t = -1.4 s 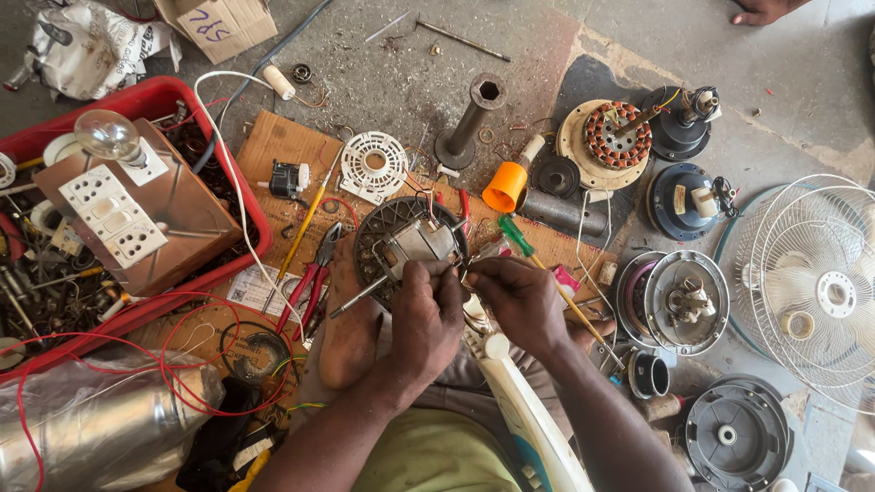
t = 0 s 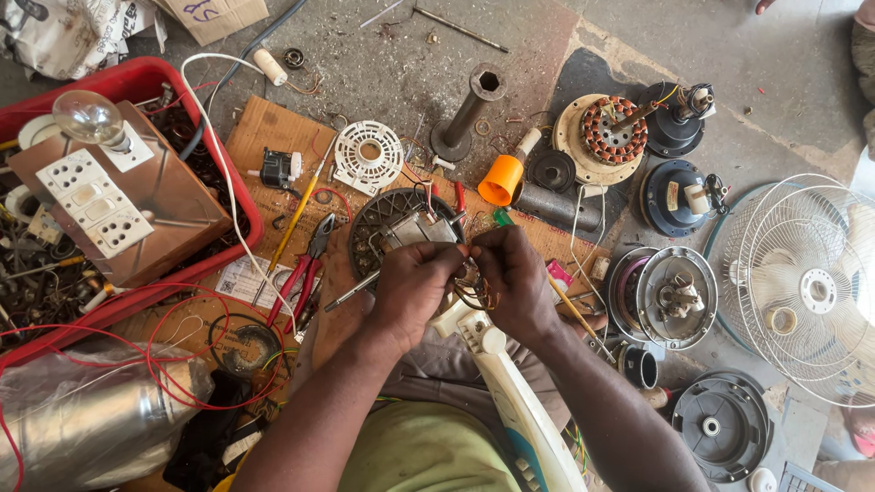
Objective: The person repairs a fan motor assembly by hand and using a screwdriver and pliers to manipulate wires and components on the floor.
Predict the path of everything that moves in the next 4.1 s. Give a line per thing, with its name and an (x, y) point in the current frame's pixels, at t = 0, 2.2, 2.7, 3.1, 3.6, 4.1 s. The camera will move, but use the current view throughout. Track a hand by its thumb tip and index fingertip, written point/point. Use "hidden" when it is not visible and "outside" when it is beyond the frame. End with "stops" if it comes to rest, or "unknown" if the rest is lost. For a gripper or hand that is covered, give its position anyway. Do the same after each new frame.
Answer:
metal fan motor with wires: (421, 242) (402, 229) (408, 229) (390, 228) (374, 241) (408, 243)
right hand: (479, 255)/(483, 249) (405, 261)/(408, 254) (412, 272)/(412, 259) (404, 246)/(402, 242) (400, 263)/(395, 259) (462, 277)/(463, 266)

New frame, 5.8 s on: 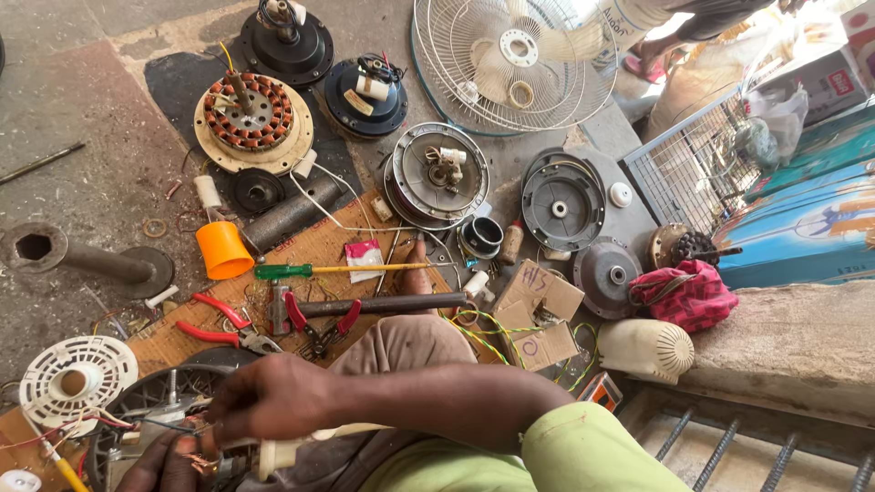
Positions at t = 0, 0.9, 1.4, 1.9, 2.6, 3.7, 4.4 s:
metal fan motor with wires: (164, 440) (181, 414) (171, 425) (203, 409) (197, 423) (186, 461) (186, 422)
cream plastic fan stand: (314, 440) (314, 440) (314, 440) (314, 440) (314, 440) (423, 404) (393, 397)
red electrical tape roll: (465, 316) (465, 316) (465, 316) (465, 316) (465, 316) (465, 316) (479, 305)
left hand: (186, 432)/(193, 422) (229, 387)/(230, 374) (203, 368)/(170, 354) (232, 375)/(212, 357) (211, 380)/(207, 369) (152, 472)/(158, 441) (204, 392)/(178, 384)
right hand: (214, 445)/(213, 420) (269, 367)/(256, 353) (222, 315)/(236, 308) (235, 321)/(250, 314) (248, 337)/(237, 348) (474, 289)/(478, 287) (469, 300)/(477, 296)

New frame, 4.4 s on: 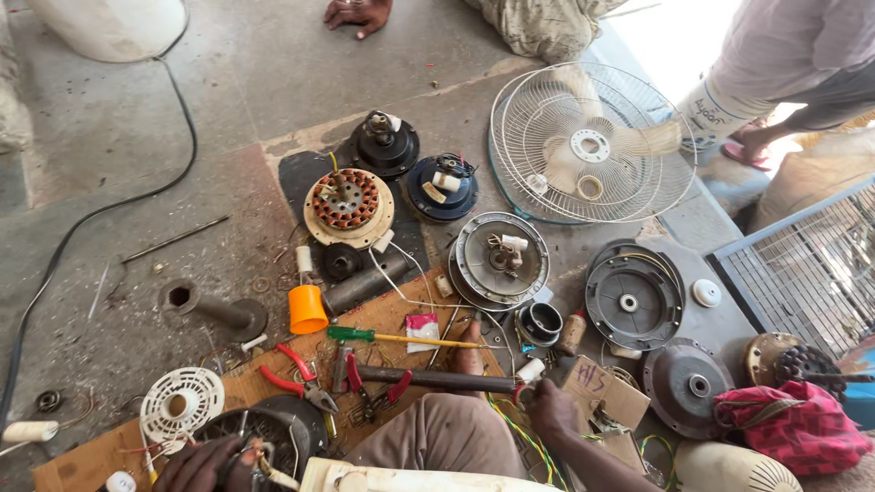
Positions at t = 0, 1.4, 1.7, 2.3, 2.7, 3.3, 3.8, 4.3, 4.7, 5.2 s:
metal fan motor with wires: (239, 465) (246, 463) (245, 459) (249, 456) (254, 452) (252, 459) (251, 458) (239, 467) (254, 452) (261, 449)
red electrical tape roll: (526, 396) (332, 361) (285, 353) (271, 370) (296, 383) (293, 407) (297, 408) (273, 423) (268, 379) (310, 393)
left hand: (258, 440)/(240, 427) (274, 430)/(267, 411) (276, 414)/(263, 410) (274, 422)/(266, 410) (271, 419)/(251, 401) (271, 417)/(259, 408) (268, 414)/(263, 414) (281, 427)/(265, 412) (276, 418)/(262, 415) (270, 417)/(260, 418)
right hand: (520, 388)/(530, 385) (359, 358)/(351, 351) (309, 387)/(300, 372) (297, 388)/(293, 381) (324, 392)/(311, 376) (320, 410)/(304, 398) (338, 405)/(309, 404) (319, 428)/(276, 377) (310, 394)/(267, 333) (344, 398)/(313, 361)

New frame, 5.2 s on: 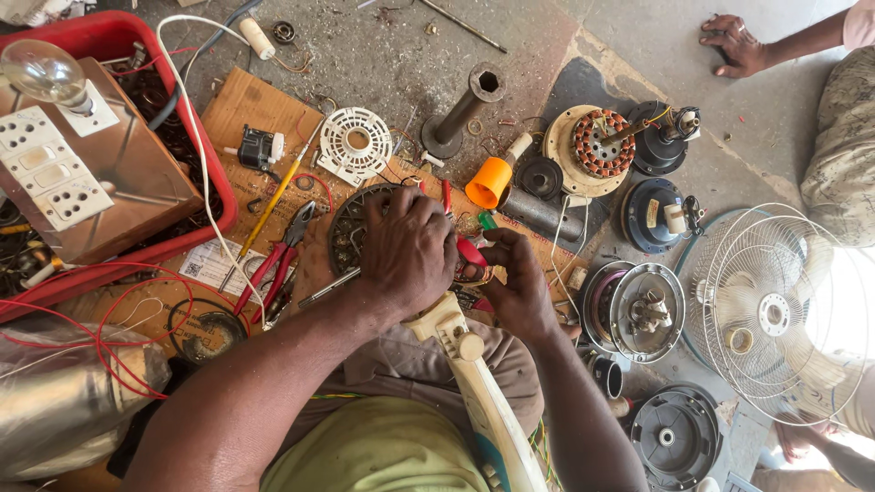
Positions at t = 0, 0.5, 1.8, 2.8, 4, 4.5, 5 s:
metal fan motor with wires: (406, 250) (405, 245) (409, 248) (407, 249) (405, 251) (403, 262) (405, 284)
red electrical tape roll: (469, 254) (480, 225) (471, 250) (471, 242) (464, 236) (452, 256) (440, 276)
left hand: (451, 244)/(443, 235) (442, 256)/(446, 242) (453, 248)/(455, 234) (456, 241)/(451, 236) (457, 229)/(454, 229) (454, 246)/(450, 240) (426, 239)/(434, 233)
right hand: (476, 281)/(489, 237) (489, 271)/(504, 204) (477, 280)/(490, 231) (477, 272)/(503, 222) (472, 253)/(476, 212) (462, 245)/(450, 228) (442, 251)/(430, 223)

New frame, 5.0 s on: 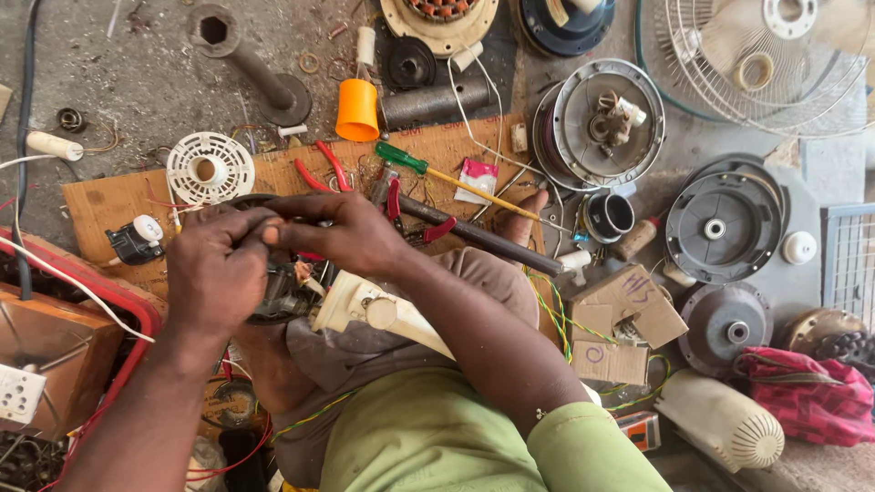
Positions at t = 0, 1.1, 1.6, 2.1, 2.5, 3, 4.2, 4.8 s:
metal fan motor with wires: (273, 284) (267, 264) (266, 256) (259, 247) (248, 243) (241, 241) (268, 262) (266, 258)
red electrical tape roll: (309, 251) (313, 228) (309, 232) (311, 218) (308, 217) (300, 210) (315, 267) (296, 249)
green-handled screwdriver: (461, 184) (461, 184) (461, 184) (461, 184) (472, 176) hidden (484, 208) (484, 208)
white wire with connector: (462, 116) (483, 120) (499, 89) (487, 76) stops
pink and white packet: (477, 179) (477, 179) (477, 179) (477, 179) (477, 179) (477, 179) (450, 135) (451, 128)
left hand: (268, 227)/(275, 214) (283, 225)/(279, 214) (276, 233)/(271, 220) (280, 222)/(278, 212) (282, 218)/(278, 209) (280, 216)/(273, 204) (293, 268)/(295, 259) (269, 229)/(274, 217)
right hand: (264, 237)/(259, 208) (488, 162)/(479, 166) (582, 143)/(575, 135) (458, 108)/(450, 93) (442, 172)/(449, 160) (361, 146)/(380, 148) (415, 89)/(405, 75) (283, 243)/(280, 216)

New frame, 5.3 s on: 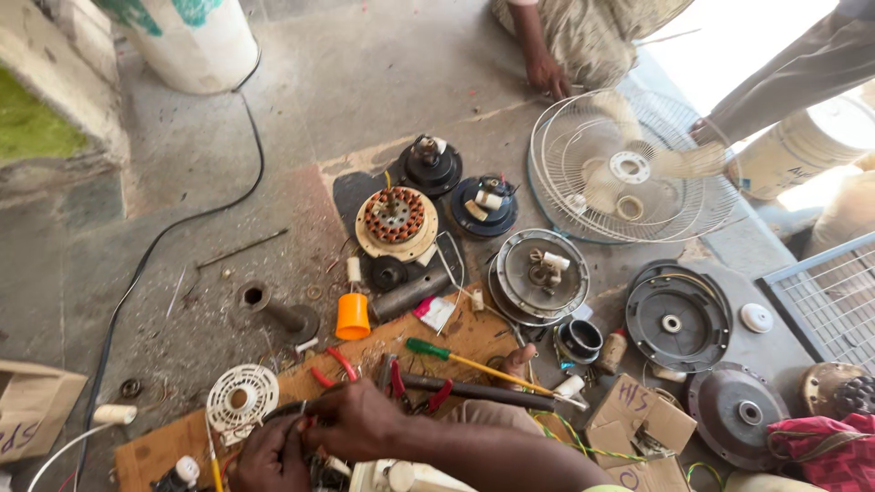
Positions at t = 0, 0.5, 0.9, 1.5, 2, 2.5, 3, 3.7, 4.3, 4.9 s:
red electrical tape roll: hidden hidden hidden (477, 371) (394, 338) (360, 356) (353, 360) (353, 339) (413, 363) (393, 369)
left hand: (296, 417)/(296, 408) (302, 405)/(301, 399) (319, 405)/(319, 397) (326, 425)/(319, 410) (326, 421)/(334, 398) (326, 402)/(329, 402) (332, 401)/(335, 399) (327, 410)/(320, 406) outside (348, 433)/(344, 420)
right hand: (310, 435)/(306, 418) (330, 455)/(323, 451) (421, 388)/(411, 381) (474, 336)/(466, 347) (389, 356)/(377, 345) (340, 385)/(323, 378) (341, 392)/(331, 386) (351, 386)/(343, 382) (387, 418)/(383, 389) (371, 413)/(368, 397)

